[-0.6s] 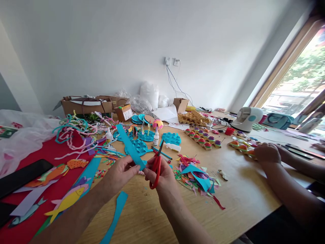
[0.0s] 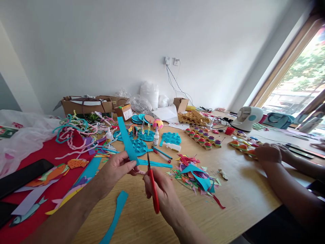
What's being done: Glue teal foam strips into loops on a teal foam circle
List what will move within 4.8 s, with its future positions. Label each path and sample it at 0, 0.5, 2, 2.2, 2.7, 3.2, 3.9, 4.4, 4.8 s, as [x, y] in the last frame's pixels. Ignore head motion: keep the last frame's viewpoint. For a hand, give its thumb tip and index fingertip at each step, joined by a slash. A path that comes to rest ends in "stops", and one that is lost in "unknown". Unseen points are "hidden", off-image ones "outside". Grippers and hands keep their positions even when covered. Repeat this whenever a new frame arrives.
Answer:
red-handled scissors: [152, 180] [146, 188] stops
straight teal foam strip: [127, 142] [127, 143] [127, 141] [128, 143] [129, 143] [131, 146] [132, 148] [133, 149] [134, 153]
left hand: [139, 162]/[140, 165] [139, 161]/[141, 163] [140, 160]/[141, 164] [140, 162]/[141, 165] [141, 163]/[142, 166] [141, 165]/[146, 165] [142, 164]/[146, 167] [142, 166]/[146, 170] [141, 161]/[146, 163]
right hand: [145, 176]/[148, 187] [141, 184]/[144, 196] [141, 184]/[145, 198] [141, 184]/[145, 197] [141, 183]/[145, 196] [141, 183]/[145, 197] [142, 183]/[144, 197] [141, 181]/[143, 196] [141, 183]/[146, 198]

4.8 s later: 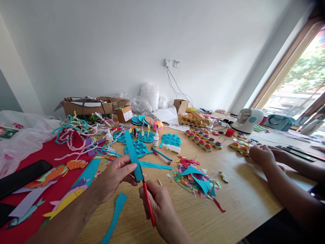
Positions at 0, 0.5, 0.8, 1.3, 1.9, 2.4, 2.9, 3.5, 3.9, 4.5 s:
red-handled scissors: [146, 191] [147, 192] [147, 192] [147, 192] [148, 193] [149, 193] [149, 192] [161, 177] [169, 167] [161, 157]
straight teal foam strip: [133, 155] [134, 154] [135, 155] [135, 156] [136, 158] [136, 157] [136, 158] [138, 161] [141, 164] [145, 163]
left hand: [140, 163]/[145, 165] [143, 168]/[146, 171] [143, 169]/[146, 173] [144, 169]/[146, 175] [144, 171]/[148, 175] [144, 170]/[147, 173] [144, 171]/[146, 175] [147, 174]/[146, 181] [142, 160]/[138, 165] [137, 161]/[134, 162]
right hand: [140, 185]/[144, 201] [141, 185]/[143, 200] [141, 185]/[143, 201] [141, 185]/[143, 201] [142, 187]/[143, 203] [142, 186]/[142, 201] [143, 184]/[142, 199] [145, 186]/[152, 180] [158, 178]/[161, 171] [161, 165]/[162, 161]

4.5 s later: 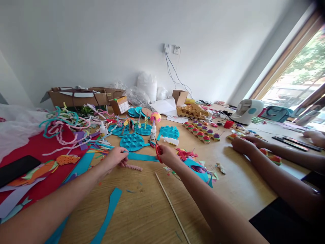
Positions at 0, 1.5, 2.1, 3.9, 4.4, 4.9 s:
red-handled scissors: [158, 150] [153, 187] [155, 202] [175, 194] [198, 194] [218, 191]
curved teal foam offcut: [108, 217] [108, 225] [135, 189] [149, 199] [170, 187] [187, 181]
left hand: [132, 155]/[129, 156] [115, 186]/[121, 180] [122, 171]/[119, 162] unknown
right hand: [158, 158]/[159, 155] [145, 200]/[146, 195] [143, 217]/[148, 208] [170, 195]/[170, 197] [185, 192]/[187, 190] [203, 190]/[206, 190]

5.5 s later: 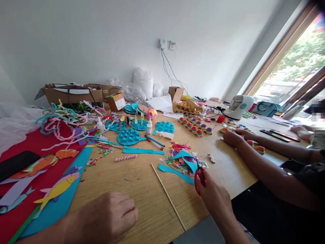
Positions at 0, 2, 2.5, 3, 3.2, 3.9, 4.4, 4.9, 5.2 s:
red-handled scissors: [199, 174] [182, 183] stops
curved teal foam offcut: [178, 174] [171, 169] stops
yellow foam fish: [59, 188] [59, 188] [59, 188] [64, 184] [60, 184] [50, 173] [87, 170] [110, 181] [114, 184]
left hand: [126, 218]/[130, 226] [62, 170]/[65, 169] [58, 190]/[63, 182] [57, 189]/[61, 182] [55, 185]/[61, 180] [55, 171]/[51, 176] [92, 168]/[92, 169] [112, 175]/[110, 182] [111, 182]/[110, 182]

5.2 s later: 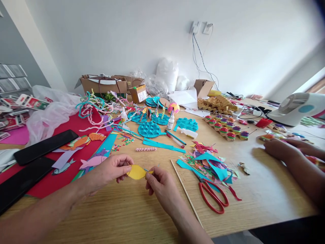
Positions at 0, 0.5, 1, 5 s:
yellow foam fish: [137, 172] [137, 186] [134, 180] [135, 178]
left hand: [133, 169]/[132, 169] [129, 185]/[129, 189] [125, 185]/[127, 187] [121, 112]/[121, 110]
right hand: [146, 173]/[146, 183] [161, 187]/[159, 188] [203, 183]/[202, 188] unknown

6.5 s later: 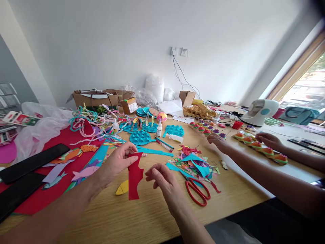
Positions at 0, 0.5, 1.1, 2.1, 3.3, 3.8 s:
red-handled scissors: [193, 186] [193, 186] [193, 186] [194, 174] [159, 171] [152, 191]
red foam piece: [135, 176] [141, 165] [137, 188] hidden [137, 152] [136, 150]
left hand: [141, 156]/[137, 152] [135, 163]/[138, 152] [139, 191]/[146, 190] unknown
right hand: [148, 171]/[149, 176] [152, 162]/[154, 169] [163, 175]/[164, 180] [201, 184]/[198, 181] [149, 172]/[152, 178] [146, 189]/[149, 203]

